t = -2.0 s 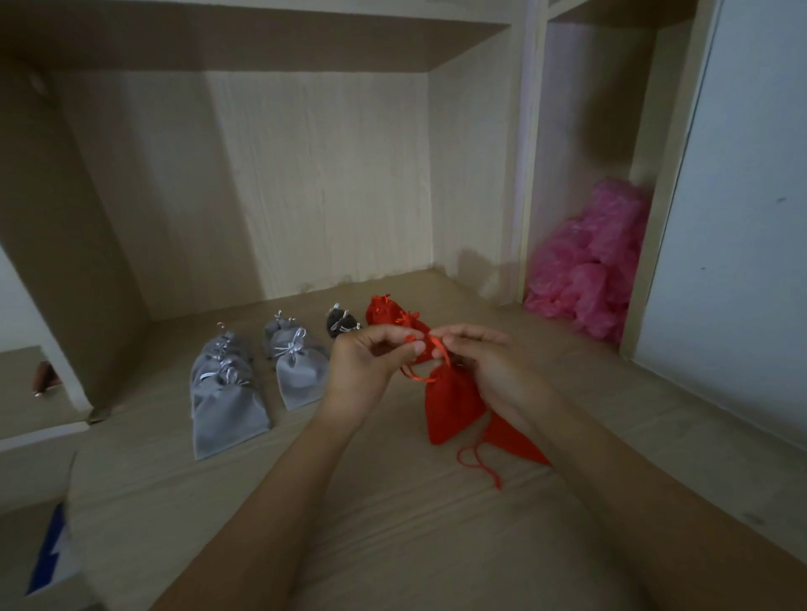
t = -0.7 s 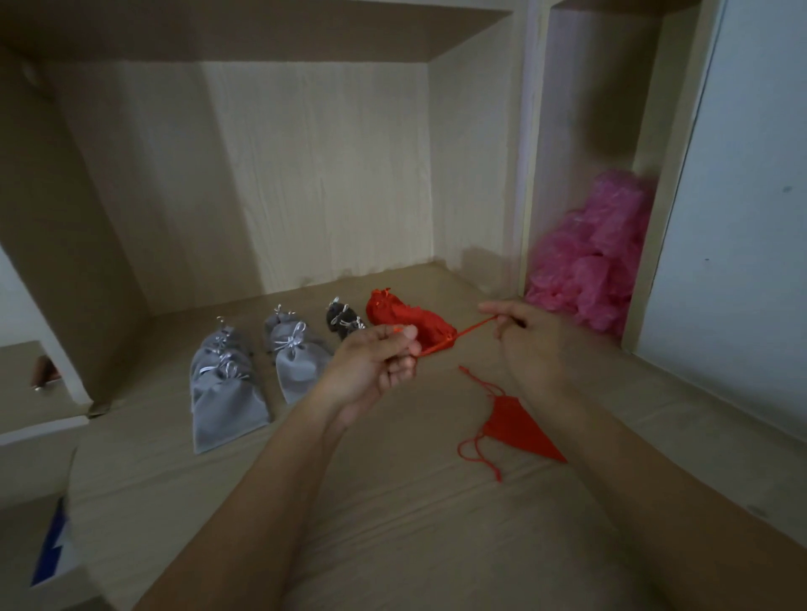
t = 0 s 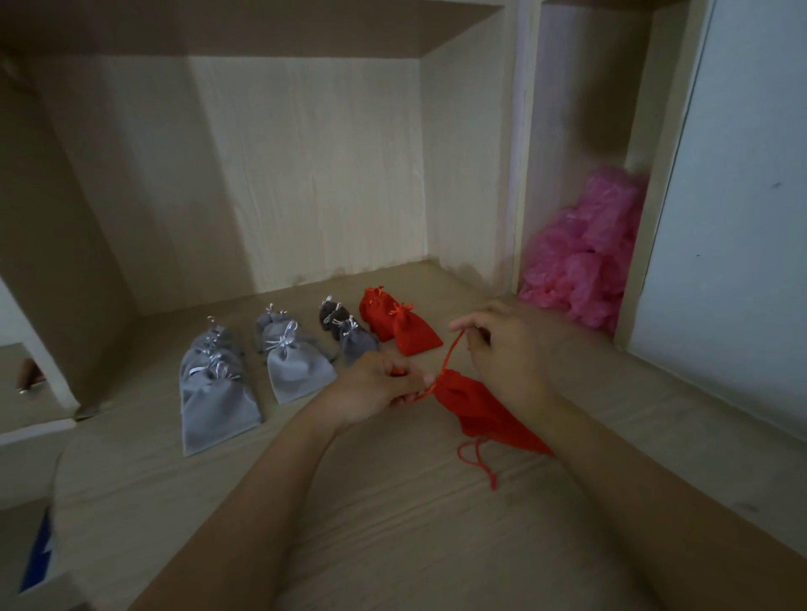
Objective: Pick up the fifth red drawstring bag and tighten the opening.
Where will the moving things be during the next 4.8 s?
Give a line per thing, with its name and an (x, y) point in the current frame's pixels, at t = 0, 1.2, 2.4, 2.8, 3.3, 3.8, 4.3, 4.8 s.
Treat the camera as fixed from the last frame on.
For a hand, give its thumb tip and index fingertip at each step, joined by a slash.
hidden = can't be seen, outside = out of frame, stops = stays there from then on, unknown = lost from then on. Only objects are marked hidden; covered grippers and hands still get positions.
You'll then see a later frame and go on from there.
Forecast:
red drawstring bag: (470, 403) (405, 386) (412, 374) (423, 380) (432, 383) (439, 372) (443, 371) (447, 380)
left hand: (436, 380)/(427, 395) (414, 341)/(416, 333) (417, 331)/(431, 334) (402, 327)/(416, 337) (406, 338)/(419, 328) (413, 332)/(418, 328) (407, 325)/(422, 337) (418, 329)/(427, 337)
right hand: (473, 329)/(448, 325) (427, 358)/(412, 352) (432, 344)/(444, 357) (416, 346)/(404, 342) (414, 340)/(405, 330) (426, 330)/(408, 324) (414, 335)/(411, 320) (422, 341)/(430, 334)

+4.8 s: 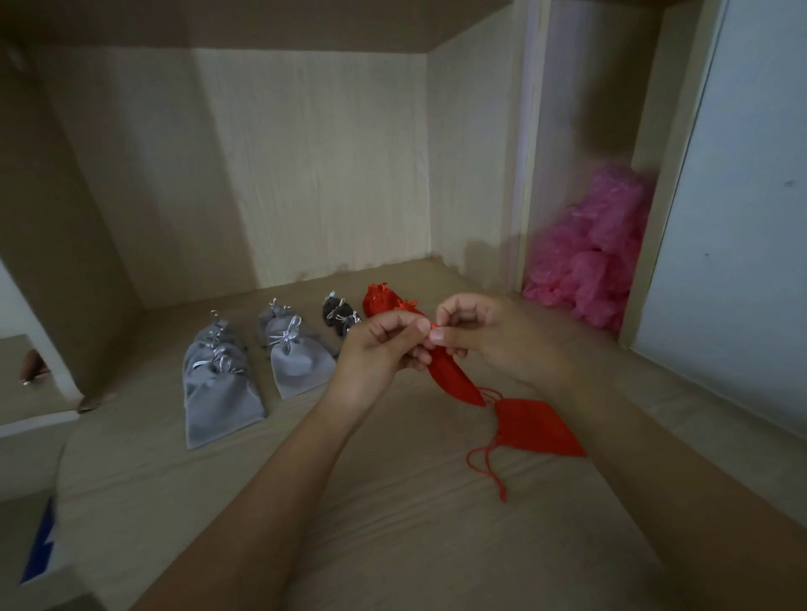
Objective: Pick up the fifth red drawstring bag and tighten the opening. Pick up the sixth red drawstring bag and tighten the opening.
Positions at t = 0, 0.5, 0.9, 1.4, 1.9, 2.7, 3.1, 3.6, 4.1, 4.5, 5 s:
red drawstring bag: (453, 377) (436, 363) (450, 394) (447, 398) (423, 365) (432, 358) (438, 349) (456, 362) (458, 357) (444, 327) (442, 333)
red drawstring bag: (536, 427) (536, 427) (536, 427) (536, 427) (536, 427) (536, 427) (536, 427) (536, 427) (536, 427) (536, 427) (557, 423)
left hand: (424, 325)/(433, 333) (416, 316)/(431, 324) (423, 335)/(435, 338) (425, 351)/(427, 340) (411, 311)/(407, 306) (424, 323)/(426, 306) (408, 305)/(407, 302) (418, 330)/(422, 336) (413, 353)/(416, 341) (408, 324)/(408, 318) (401, 324)/(394, 321)
right hand: (428, 337)/(436, 330) (419, 333)/(416, 341) (425, 345)/(429, 349) (422, 344)/(435, 350) (427, 318)/(419, 310) (428, 313)/(427, 321) (446, 306)/(446, 311) (454, 332)/(459, 329) (452, 328)/(453, 329) (460, 363)/(470, 372) (507, 422)/(517, 400)

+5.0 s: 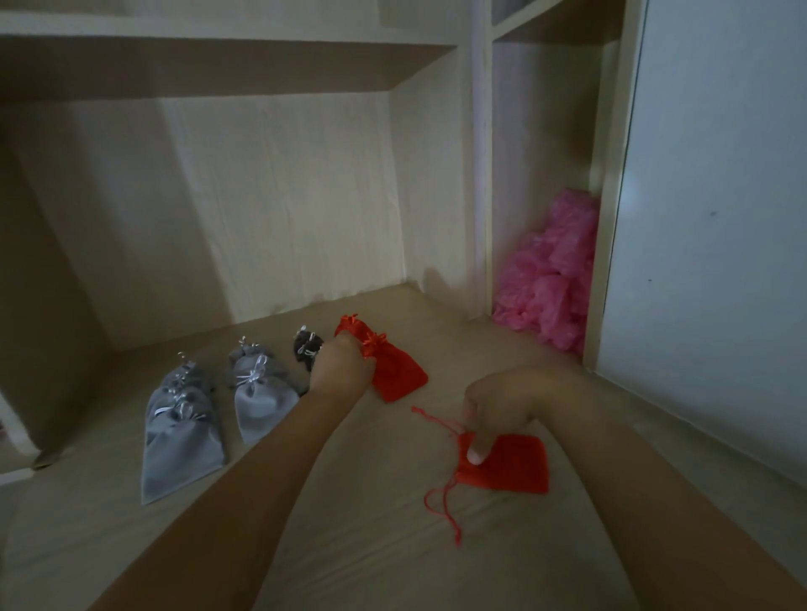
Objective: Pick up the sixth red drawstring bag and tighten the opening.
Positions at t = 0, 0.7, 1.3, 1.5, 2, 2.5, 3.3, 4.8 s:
red drawstring bag: (395, 372) (314, 393) stops
red drawstring bag: (504, 462) (395, 376) (399, 404) (400, 390) (406, 388) (388, 376) (366, 429) (382, 438)
left hand: (366, 358)/(360, 355) (374, 362)/(395, 384) (336, 357)/(344, 354) (326, 354)/(353, 349) (311, 346)/(336, 353) (269, 338)/(300, 351) (287, 348)/(280, 378) (326, 344)/(338, 365)
right hand: (466, 458)/(479, 433) (398, 365)/(398, 367) (399, 359)/(387, 352) (419, 332)/(405, 338) (460, 316)/(450, 309) (497, 308)/(473, 304) (430, 298)/(430, 346) (371, 360)/(371, 391)

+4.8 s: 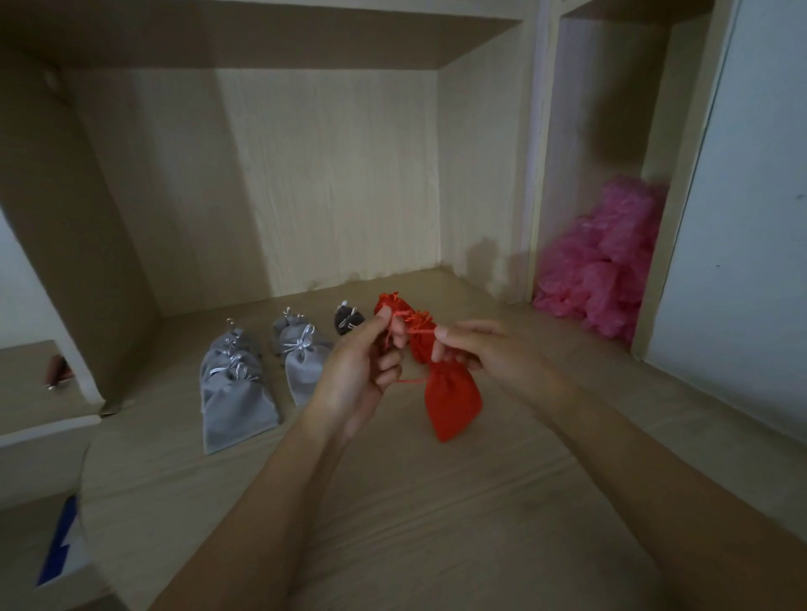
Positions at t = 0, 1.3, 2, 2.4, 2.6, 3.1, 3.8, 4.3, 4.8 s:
red drawstring bag: (451, 401) (430, 362) (423, 394) (450, 381) (463, 378) (442, 365) (400, 375) (401, 392) (410, 396)
left hand: (393, 310)/(406, 330) (373, 326)/(376, 335) (412, 414)/(404, 413) (413, 375)/(412, 389) (412, 358)/(410, 375) (400, 325)/(399, 351) (382, 317)/(392, 330) (417, 343)/(424, 364) (430, 346)/(432, 350)
right hand: (432, 329)/(434, 359) (525, 309)/(526, 312) (475, 395)/(474, 390) (476, 341)/(478, 349) (490, 325)/(492, 335) (478, 324)/(479, 333) (442, 348)/(433, 354) (431, 345)/(421, 332) (440, 343)/(414, 328)

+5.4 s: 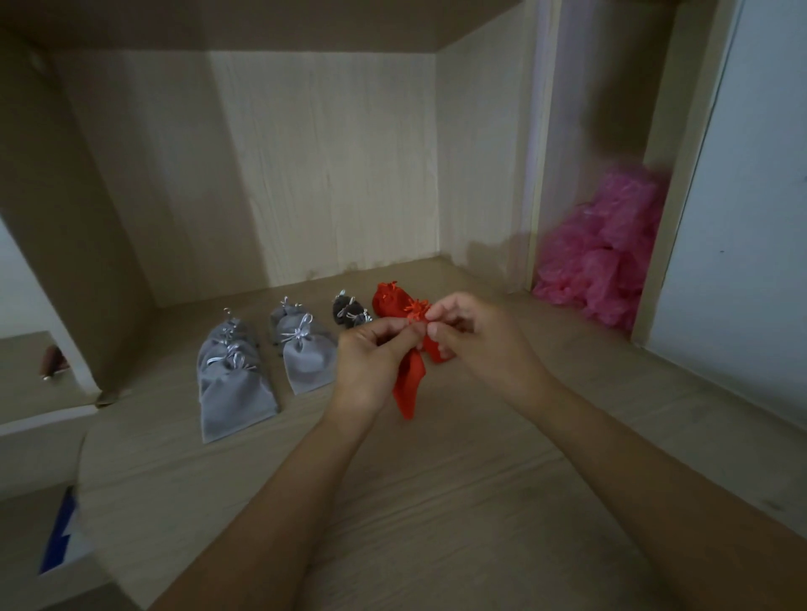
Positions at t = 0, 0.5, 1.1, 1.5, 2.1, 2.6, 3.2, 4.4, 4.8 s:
red drawstring bag: (409, 382) (426, 388) (414, 374) (428, 369) (426, 386) (425, 374) (436, 369) (429, 364) (425, 346)
left hand: (419, 326)/(424, 338) (430, 329)/(433, 344) (424, 323)/(436, 328) (418, 317)/(436, 325) (422, 337)/(429, 322) (415, 309)/(425, 324) (417, 326)/(424, 308) (415, 308)/(414, 289) (392, 304)/(403, 310)
right hand: (430, 328)/(428, 319) (431, 344)/(431, 343) (427, 339)/(425, 342) (427, 327)/(428, 340) (423, 335)/(426, 348) (417, 318)/(403, 330) (425, 312)/(416, 330) (428, 312)/(421, 303) (450, 306)/(448, 311)

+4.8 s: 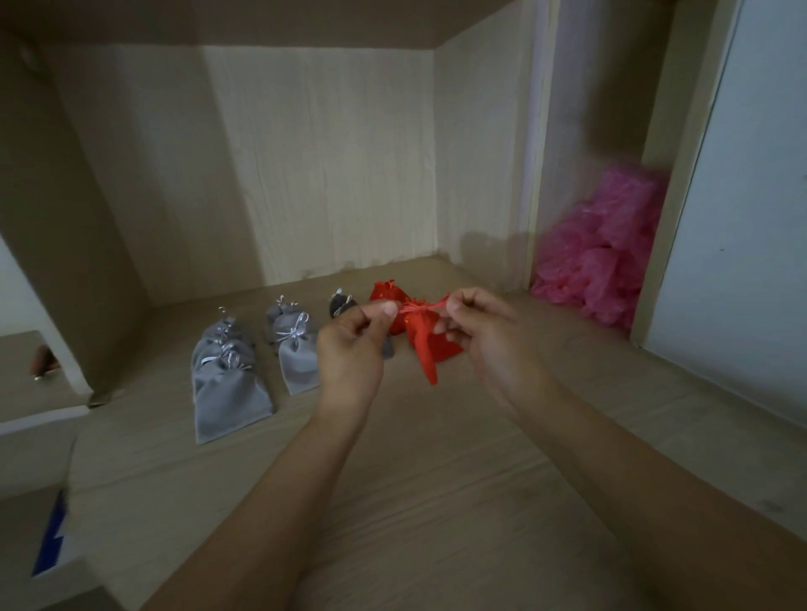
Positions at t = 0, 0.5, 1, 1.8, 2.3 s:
red drawstring bag: (422, 345) (445, 358) (446, 367) (468, 374) (455, 365)
left hand: (389, 303)/(401, 309) (433, 341)/(435, 347) (438, 364)/(428, 384) (447, 376)/(447, 387) (436, 356)/(441, 357)
right hand: (448, 305)/(446, 310) (456, 315)/(465, 294) (462, 346)/(456, 344) (484, 320)/(468, 332) (491, 335)/(487, 323)

